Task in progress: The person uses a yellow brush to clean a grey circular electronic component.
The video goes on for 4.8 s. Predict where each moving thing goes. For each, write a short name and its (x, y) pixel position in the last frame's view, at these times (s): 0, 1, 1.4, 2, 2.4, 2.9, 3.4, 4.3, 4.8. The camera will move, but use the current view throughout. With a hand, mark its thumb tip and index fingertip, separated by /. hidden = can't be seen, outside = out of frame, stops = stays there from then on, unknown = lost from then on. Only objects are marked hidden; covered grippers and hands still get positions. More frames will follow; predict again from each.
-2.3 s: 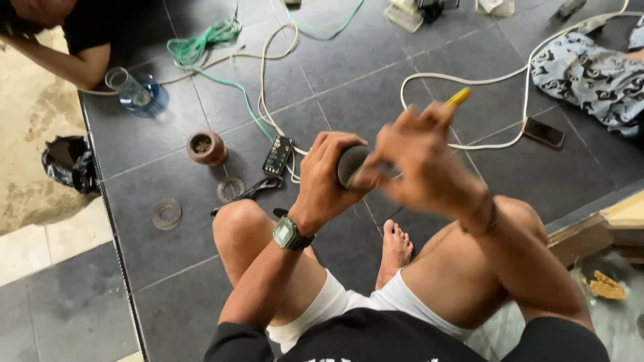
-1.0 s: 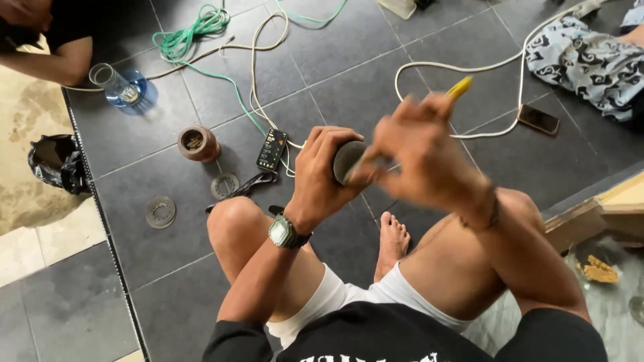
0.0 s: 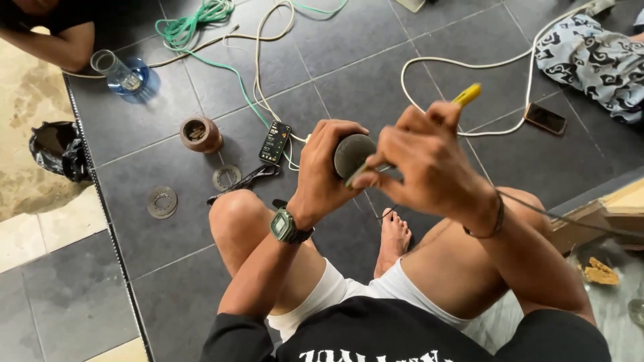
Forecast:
yellow-handled brush: (464, 98) (467, 99) (455, 98) (498, 100) (525, 94) (552, 102) (595, 95) (567, 104) (610, 91)
grey circular electronic component: (354, 158) (351, 157) (355, 156) (379, 156) (394, 149) (413, 147) (422, 151) (422, 147) (423, 153)
left hand: (380, 172)/(362, 137) (383, 180)/(363, 137) (376, 180)/(367, 136) (397, 158)/(393, 137) (424, 160)/(409, 131) (434, 156)/(431, 130) (434, 164)/(442, 133) stops
right hand: (349, 182)/(383, 167) (354, 178)/(381, 168) (350, 171)/(380, 166) (375, 175)/(407, 165) (397, 157)/(429, 153) (410, 150)/(443, 153) (441, 133)/(473, 136) (421, 149)/(454, 148) (452, 129)/(486, 125)

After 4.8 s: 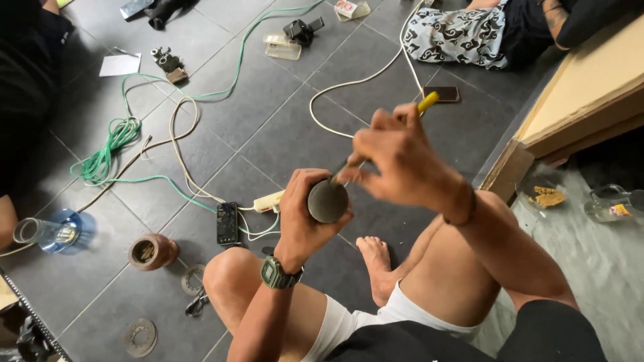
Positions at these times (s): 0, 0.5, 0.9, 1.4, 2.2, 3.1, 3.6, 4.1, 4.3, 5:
yellow-handled brush: (426, 103) (418, 106) (397, 129) (414, 111) (416, 108) (400, 126) (407, 112) (404, 111) (401, 112) (387, 128)
grey circular electronic component: (328, 201) (327, 199) (322, 198) (325, 199) (326, 199) (323, 198) (323, 199) (322, 199) (323, 199) (313, 197)
left hand: (346, 206)/(331, 181) (344, 201)/(331, 179) (340, 201)/(330, 179) (344, 205)/(332, 180) (345, 204)/(330, 180) (343, 201)/(331, 180) (342, 204)/(328, 180) (341, 205)/(327, 180) (340, 205)/(326, 181) (332, 200)/(321, 178)
right hand: (336, 175)/(360, 161) (332, 178)/(358, 168) (318, 212)/(345, 198) (327, 189)/(351, 181) (329, 183)/(356, 172) (321, 206)/(346, 194) (322, 192)/(345, 182) (322, 187)/(348, 177) (321, 187)/(346, 177) (314, 213)/(340, 198)

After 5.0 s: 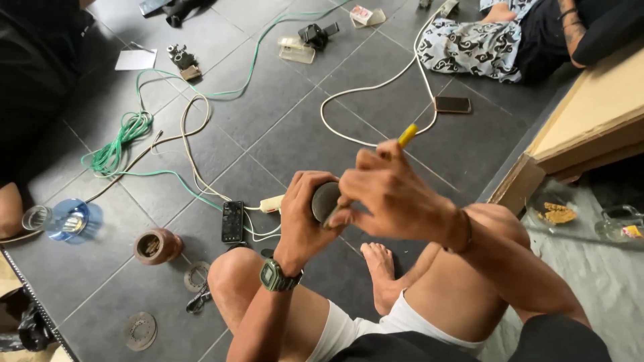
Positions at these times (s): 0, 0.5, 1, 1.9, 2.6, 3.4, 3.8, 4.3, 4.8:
yellow-handled brush: (406, 138) (406, 137) (405, 137) (402, 130) (392, 126) (370, 134) (381, 128) (371, 133) (360, 152)
grey circular electronic component: (326, 203) (322, 207) (321, 208) (318, 212) (309, 219) (300, 225) (295, 228) (297, 229) (288, 230)
left hand: (344, 207)/(335, 184) (343, 209)/(331, 188) (346, 211)/(332, 190) (342, 218)/(328, 194) (329, 226)/(316, 199) (322, 231)/(307, 206) (313, 234)/(303, 207) (317, 236)/(303, 210) (313, 236)/(299, 210)
right hand: (327, 219)/(354, 205) (328, 216)/(352, 207) (323, 219)/(351, 209) (324, 212)/(347, 200) (311, 211)/(337, 197) (297, 222)/(319, 210) (305, 215)/(326, 201) (295, 219)/(320, 206) (287, 248)/(313, 229)

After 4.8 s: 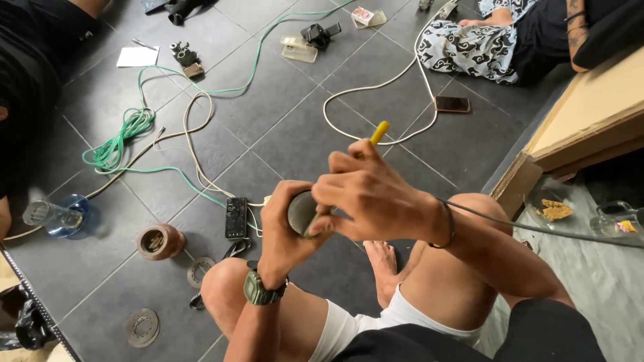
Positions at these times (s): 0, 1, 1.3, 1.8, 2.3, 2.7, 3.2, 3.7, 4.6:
yellow-handled brush: (377, 135) (388, 117) (389, 119) (446, 143) (499, 136) (438, 113) (332, 85) (303, 55) (309, 59)
grey circular electronic component: (304, 213) (313, 210) (313, 213) (347, 214) (383, 210) (347, 197) (258, 167) (234, 151) (239, 155)
left hand: (327, 219)/(315, 193) (333, 219)/(321, 189) (332, 220)/(321, 192) (368, 226)/(360, 197) (401, 223)/(398, 192) (370, 209)/(360, 178) (281, 175)/(267, 146) (255, 157)/(241, 129) (259, 163)/(246, 134)
right hand: (305, 228)/(331, 209) (311, 200)/(335, 187) (310, 201)/(335, 188) (355, 225)/(382, 213) (397, 206)/(424, 201) (348, 192)/(376, 184) (259, 166)/(284, 154) (231, 132)/(255, 122) (236, 135)/(261, 123)

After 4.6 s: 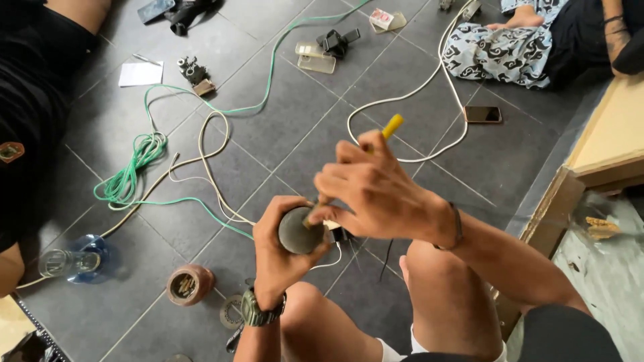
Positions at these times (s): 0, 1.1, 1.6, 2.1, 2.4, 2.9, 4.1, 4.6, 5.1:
yellow-handled brush: (389, 128) (388, 143) (405, 138) (396, 133) (396, 134) (402, 150) (413, 143) (395, 142) (399, 158)
grey circular electronic component: (300, 230) (309, 231) (311, 231) (316, 231) (317, 232) (318, 236) (319, 236) (328, 244) (315, 243)
left hand: (321, 234)/(309, 207) (336, 236)/(321, 208) (335, 235)/(323, 208) (338, 237)/(326, 207) (339, 239)/(326, 209) (342, 243)/(332, 214) (344, 245)/(331, 215) (353, 250)/(339, 221) (338, 248)/(329, 223)
right hand: (306, 218)/(333, 202) (310, 240)/(338, 221) (323, 227)/(346, 213) (315, 225)/(338, 206) (312, 223)/(340, 208) (319, 247)/(351, 226) (328, 240)/(358, 218) (315, 236)/(343, 218) (320, 255)/(352, 235)

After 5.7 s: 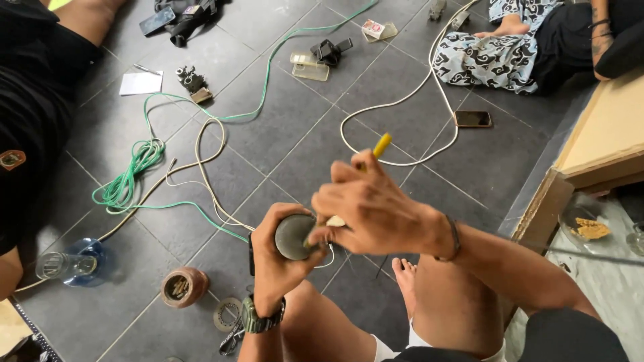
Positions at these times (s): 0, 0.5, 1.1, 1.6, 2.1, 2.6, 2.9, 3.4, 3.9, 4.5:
yellow-handled brush: (380, 147) (367, 146) (369, 150) (379, 154) (380, 144) (381, 156) (383, 155) (416, 163) (454, 194) (503, 246)
grey circular electronic component: (296, 236) (305, 240) (302, 241) (295, 241) (304, 243) (311, 242) (312, 242) (331, 262) (367, 288) (403, 330)
left hand: (323, 240)/(307, 217) (330, 246)/(315, 221) (327, 250)/(311, 222) (322, 248)/(306, 220) (329, 248)/(313, 221) (337, 247)/(322, 227) (342, 246)/(324, 222) (357, 264)/(337, 241) (393, 289)/(372, 266) (434, 319)/(411, 305)
right hand: (307, 243)/(334, 222) (296, 244)/(322, 223) (297, 251)/(325, 229) (304, 248)/(331, 228) (302, 237)/(333, 217) (306, 245)/(331, 230) (310, 242)/(338, 234) (343, 268)/(369, 243) (370, 299)/(391, 263) (416, 361)/(433, 311)

